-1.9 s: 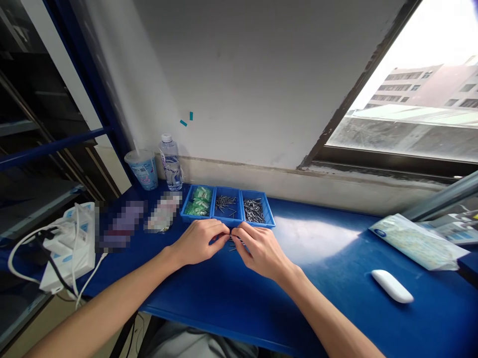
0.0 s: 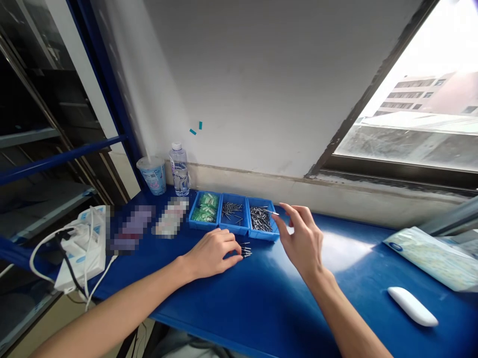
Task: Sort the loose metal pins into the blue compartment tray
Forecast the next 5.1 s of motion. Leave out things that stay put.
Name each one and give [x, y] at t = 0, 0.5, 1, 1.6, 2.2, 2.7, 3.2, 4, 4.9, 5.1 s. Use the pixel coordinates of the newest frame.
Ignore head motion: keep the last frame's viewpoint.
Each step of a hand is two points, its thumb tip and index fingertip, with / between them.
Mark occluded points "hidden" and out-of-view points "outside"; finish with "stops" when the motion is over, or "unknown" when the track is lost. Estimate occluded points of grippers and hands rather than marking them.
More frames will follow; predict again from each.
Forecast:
thin metal pin: hidden hidden [238, 248] [237, 245] [238, 243] [237, 243] [239, 238] [259, 224] hidden hidden
thin metal pin: hidden hidden hidden hidden hidden hidden hidden hidden [242, 255] [239, 245]
left hand: [241, 257]/[238, 256] [237, 256]/[234, 258] [233, 245]/[229, 249] [235, 244]/[237, 246] [236, 245]/[235, 249] [235, 245]/[236, 250] [236, 239]/[236, 244] [236, 251]/[240, 251] [236, 252]/[235, 253] [234, 246]/[232, 248]
right hand: [278, 215]/[277, 209] [245, 251]/[248, 252] [247, 251]/[246, 256] [242, 244]/[243, 252] [243, 244]/[242, 253] [241, 243]/[240, 251] [249, 236]/[241, 243] [261, 228]/[255, 221] [250, 235]/[246, 231] [243, 245]/[240, 244]

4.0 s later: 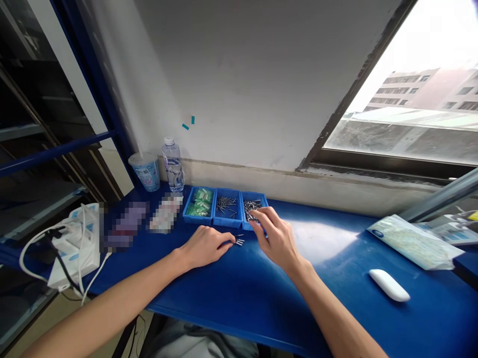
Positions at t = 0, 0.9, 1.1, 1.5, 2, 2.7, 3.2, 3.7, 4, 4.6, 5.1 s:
thin metal pin: hidden [236, 246] [233, 238] [232, 235] [230, 233] [231, 235] [259, 213] hidden hidden hidden hidden
thin metal pin: hidden hidden hidden hidden hidden hidden [237, 246] [237, 246] [234, 248] [231, 233] [230, 234]
left hand: [231, 243]/[235, 243] [231, 245]/[229, 245] [228, 238]/[227, 241] [229, 237]/[231, 239] [227, 233]/[227, 237] [229, 236]/[231, 238] [231, 237]/[232, 239] [232, 247]/[233, 245] [231, 245]/[228, 246] [228, 235]/[230, 236] [229, 234]/[230, 237]
right hand: [253, 220]/[248, 214] [244, 227]/[240, 224] [237, 237]/[235, 236] [234, 235]/[235, 243] [237, 232]/[233, 237] [236, 232]/[234, 241] [269, 215]/[263, 217] [264, 211]/[260, 208] [247, 222]/[242, 226] [234, 233]/[233, 238] [235, 232]/[233, 238]

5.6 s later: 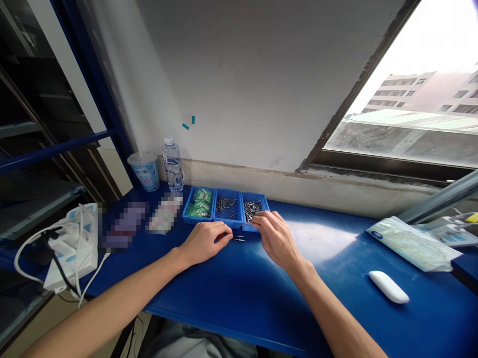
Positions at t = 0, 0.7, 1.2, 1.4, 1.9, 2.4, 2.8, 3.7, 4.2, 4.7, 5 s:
thin metal pin: [240, 240] [240, 241] [236, 244] [234, 243] [232, 234] [233, 233] [290, 201] hidden hidden hidden hidden
right hand: [257, 222]/[249, 224] [249, 225]/[246, 227] [243, 247]/[243, 248] [242, 243]/[243, 249] [238, 235]/[234, 239] [239, 232]/[236, 240] [290, 207]/[285, 209] [239, 238]/[239, 244] [234, 234]/[242, 248] [240, 230]/[236, 239] [243, 229]/[239, 238]

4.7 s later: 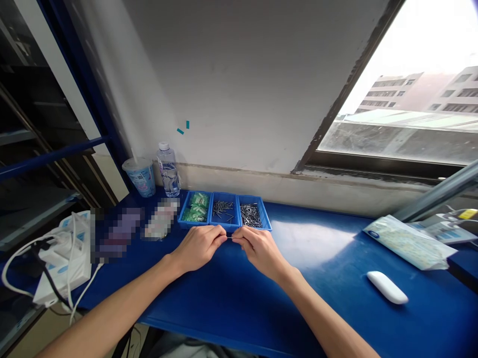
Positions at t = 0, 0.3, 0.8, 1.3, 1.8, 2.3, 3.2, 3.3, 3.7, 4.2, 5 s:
blue plastic bin: [224, 211] [224, 211] [224, 211] [224, 211] [224, 211] [225, 212] [226, 222] [226, 225] [218, 250] [212, 280] [194, 264]
blue plastic bin: [253, 214] [253, 214] [253, 214] [253, 214] [253, 214] [254, 212] [257, 220] [257, 223] [256, 251] [257, 283] [257, 279]
left hand: [226, 235]/[223, 242] [224, 233]/[222, 242] [229, 241]/[228, 246] [223, 232]/[222, 238] [209, 214]/[210, 218] [212, 221]/[215, 224] [209, 220]/[206, 225] [209, 219]/[208, 223] [204, 292]/[211, 230] [193, 337]/[202, 241] [179, 307]/[196, 222]
right hand: [237, 235]/[234, 243] [240, 233]/[237, 242] [232, 234]/[241, 253] [240, 231]/[235, 239] [245, 225]/[242, 216] [237, 231]/[234, 226] [245, 240]/[240, 242] [244, 245]/[239, 246] [238, 294]/[225, 277] [276, 303]/[268, 269] [276, 324]/[265, 244]

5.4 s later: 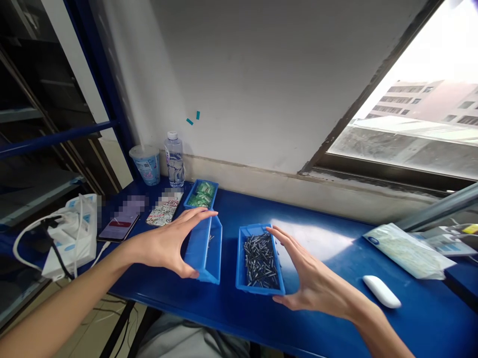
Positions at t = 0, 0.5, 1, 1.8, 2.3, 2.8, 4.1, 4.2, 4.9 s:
blue plastic bin: [205, 249] [213, 245] [217, 244] [223, 246] [215, 245] [213, 246] [203, 244] [225, 219] [232, 199]
blue plastic bin: [259, 260] [259, 257] [258, 254] [257, 249] [260, 249] [264, 250] [295, 237] [283, 226] [258, 205]
left hand: [196, 276]/[217, 212] [212, 277]/[231, 218] [216, 286]/[232, 227] [220, 287]/[235, 226] [216, 283]/[231, 226] [210, 285]/[227, 226] [183, 258]/[181, 267] [209, 237]/[205, 241] [230, 212]/[227, 213]
right hand: [276, 296]/[268, 229] [279, 297]/[260, 226] [262, 296]/[246, 223] [255, 285]/[259, 221] [258, 284]/[258, 220] [268, 284]/[263, 220] [302, 256]/[301, 254] [287, 240]/[289, 239] [256, 215]/[257, 217]

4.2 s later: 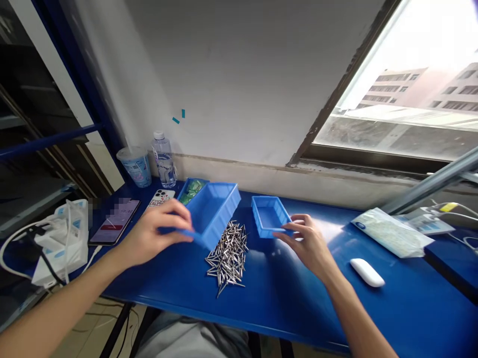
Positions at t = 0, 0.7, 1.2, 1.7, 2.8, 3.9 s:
blue plastic bin: [211, 214] [222, 195] [220, 197] stops
blue plastic bin: [271, 217] [248, 199] [246, 200] [247, 196] [246, 200] [246, 200]
heap of metal pins: [228, 256] [228, 256] [228, 256] [228, 256] [228, 256] [226, 239]
left hand: [195, 232]/[193, 236] [221, 208]/[218, 209] [208, 210]/[210, 201] [210, 204]/[209, 204] [210, 208]/[214, 201] [224, 257]/[228, 210]
right hand: [275, 230]/[278, 229] [246, 208]/[248, 211] [240, 216]/[243, 196] [231, 209]/[227, 205] [234, 214]/[230, 197] [233, 249]/[233, 223]

